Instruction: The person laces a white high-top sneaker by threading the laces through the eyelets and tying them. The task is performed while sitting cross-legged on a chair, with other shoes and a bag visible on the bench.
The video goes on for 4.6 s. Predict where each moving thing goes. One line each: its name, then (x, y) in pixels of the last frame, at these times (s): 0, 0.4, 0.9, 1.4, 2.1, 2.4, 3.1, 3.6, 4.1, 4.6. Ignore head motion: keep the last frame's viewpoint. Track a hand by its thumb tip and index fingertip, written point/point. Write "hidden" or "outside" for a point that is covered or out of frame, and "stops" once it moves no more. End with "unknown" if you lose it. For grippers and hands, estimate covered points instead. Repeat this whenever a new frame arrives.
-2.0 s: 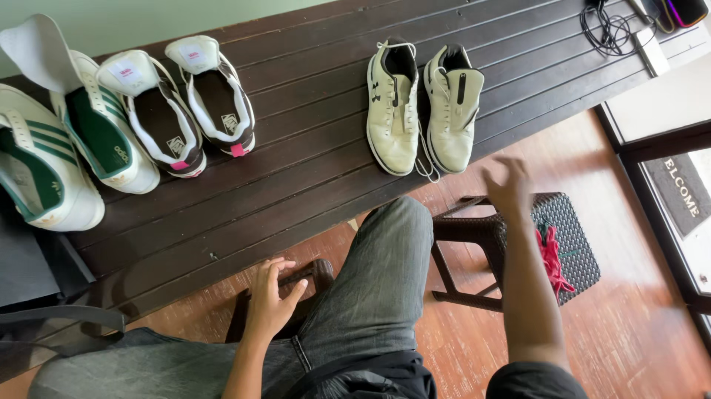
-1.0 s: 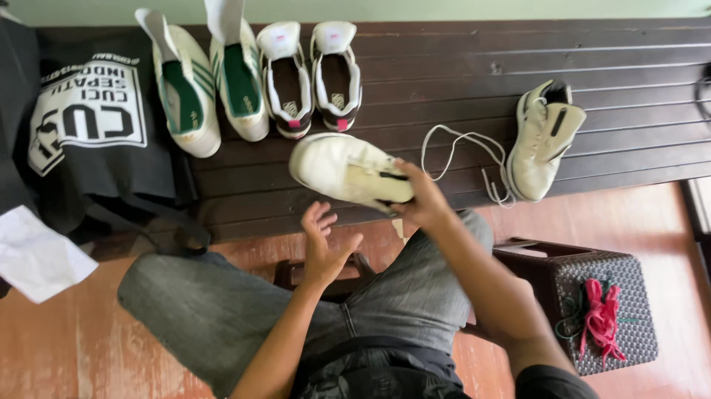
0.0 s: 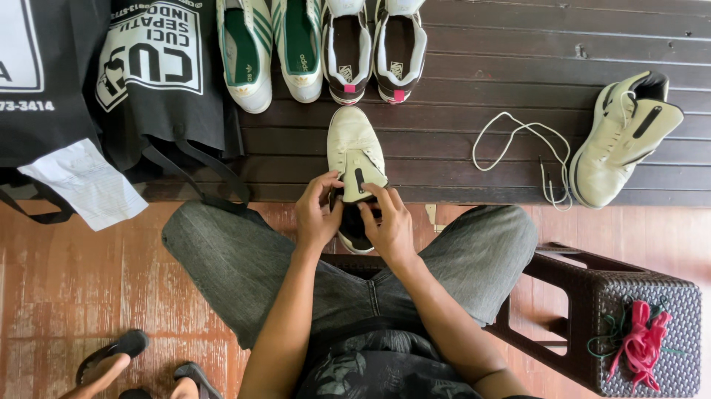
cream-white sneaker with black trim: (355, 175) (362, 175) (376, 178) stops
white shoelace: (524, 144) (524, 144) (524, 144) (525, 143) (369, 192) (342, 182) (297, 79) (279, 76) stops
left hand: (340, 198)/(342, 185) (351, 189)/(351, 180) (355, 191)/(356, 182) (353, 198)/(344, 185) (299, 206)/(299, 207) (236, 169)/(221, 166) outside (376, 170)/(376, 161) (378, 161)/(377, 157) (383, 162)/(383, 154)
right hand: (362, 204)/(365, 186) (355, 213)/(356, 208) (478, 172)/(490, 161) (462, 169)/(476, 148) (468, 198)/(466, 199) (486, 195)/(487, 197) (433, 203)/(432, 198) (395, 153)/(400, 149) stops

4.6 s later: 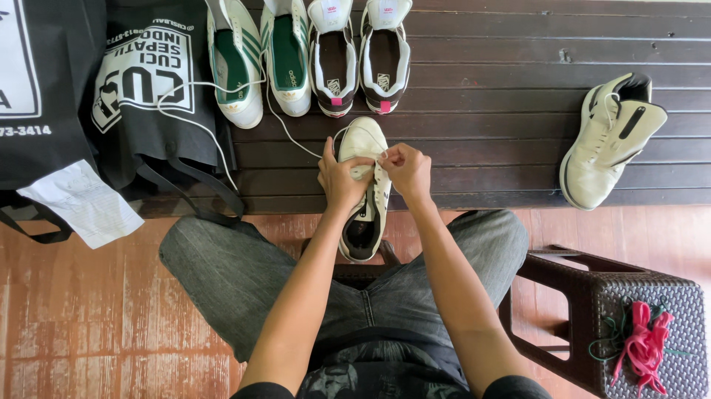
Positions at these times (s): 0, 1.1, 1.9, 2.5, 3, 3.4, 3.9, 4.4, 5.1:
white shoelace: (263, 89) (262, 91) (271, 96) (291, 107) (326, 126) (310, 113) (296, 129) (307, 169) (354, 163)
left hand: (372, 171)/(372, 163) (374, 173)/(374, 171) (378, 167)/(372, 167) (358, 277)/(354, 275) (384, 336)/(369, 310) (368, 166)/(393, 139) (359, 171)/(361, 170) (287, 174)/(286, 180) (276, 221)/(290, 231)
right hand: (383, 164)/(384, 158) (392, 171)/(390, 160) (385, 175)/(393, 165) (382, 173)/(384, 170) (378, 172)/(384, 166) (362, 229)/(386, 208) (368, 192)/(382, 194) (366, 194)/(383, 194) (395, 126)/(394, 132)

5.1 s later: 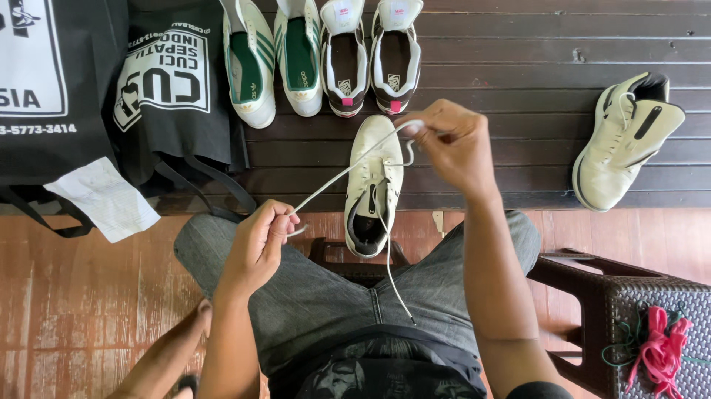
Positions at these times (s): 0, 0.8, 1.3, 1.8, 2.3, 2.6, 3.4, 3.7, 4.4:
white shoelace: (361, 158) (369, 136) (373, 101) (373, 103) (371, 107) (370, 108) (371, 105) (370, 110) (393, 204)
left hand: (285, 215)/(298, 225) (308, 206)/(312, 201) (358, 152)/(354, 149) (357, 155)/(353, 152) (362, 159)/(357, 155) (368, 161)/(359, 158) (368, 157)/(357, 155) (373, 169)/(359, 151) (358, 159)/(359, 138)
right hand: (401, 122)/(401, 128) (435, 75)/(492, 27) (369, 169)/(369, 160) (364, 167)/(366, 159) (367, 171)/(364, 159) (364, 168)/(363, 161) (368, 165)/(368, 162) (370, 173)/(372, 172) (499, 324)/(511, 331)

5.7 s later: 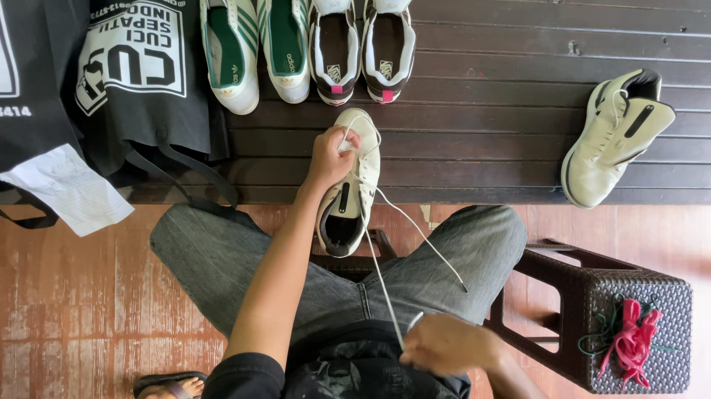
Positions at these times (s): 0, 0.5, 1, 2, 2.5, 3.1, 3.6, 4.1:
cream-white sneaker with black trim: (351, 183) (348, 184) (350, 184) (352, 177) (359, 203) stops
white shoelace: (372, 244) (364, 246) (349, 249) (350, 259) (404, 207) (399, 112) (382, 225) (346, 264)
left hand: (347, 153)/(356, 149) (340, 154)/(352, 148) (345, 157)/(360, 144) (348, 211)/(312, 180) (368, 280)/(361, 276) unknown
right hand: (411, 360)/(420, 366) (371, 210)/(384, 226) (349, 325)/(378, 329) (372, 264)/(371, 271) (463, 295)/(455, 302) (435, 91)/(469, 57) (464, 225)/(479, 239) (360, 144)/(358, 141)

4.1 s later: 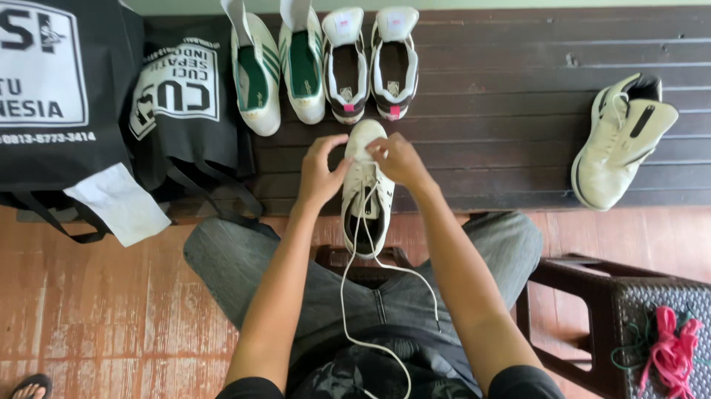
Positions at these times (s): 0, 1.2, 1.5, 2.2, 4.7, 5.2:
left hand: (351, 157)/(347, 136) (358, 175)/(366, 152) (360, 174)/(366, 151) (358, 185)/(328, 163) unknown
right hand: (368, 152)/(367, 150) (366, 211)/(360, 195) (366, 207)/(367, 211) (354, 269)/(353, 260) (375, 206)/(374, 162) (351, 152)/(352, 138)

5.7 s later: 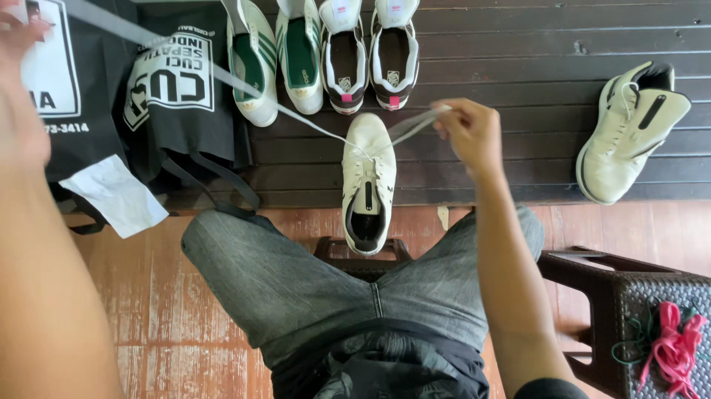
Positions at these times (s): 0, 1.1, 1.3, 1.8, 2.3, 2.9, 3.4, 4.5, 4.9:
white shoelace: (339, 137) (402, 163) (407, 163) (393, 156) (389, 158) (389, 164) (390, 160) (335, 208) (361, 216)
left hand: (41, 25)/(23, 25) (369, 169)/(372, 170) (377, 174)/(377, 163) (376, 169)/(376, 162) (376, 171)/(376, 164) (379, 170)/(378, 164) (378, 175)/(378, 167) (203, 348)/(209, 348) (232, 382)/(228, 378)
right hand: (441, 112)/(434, 106) (666, 186)/(693, 167) (509, 158)/(513, 139) (398, 154)/(400, 148) (395, 161)/(391, 156) (400, 165)/(395, 168) (388, 166)/(396, 157) (393, 162)/(396, 168) (387, 168)/(390, 157)

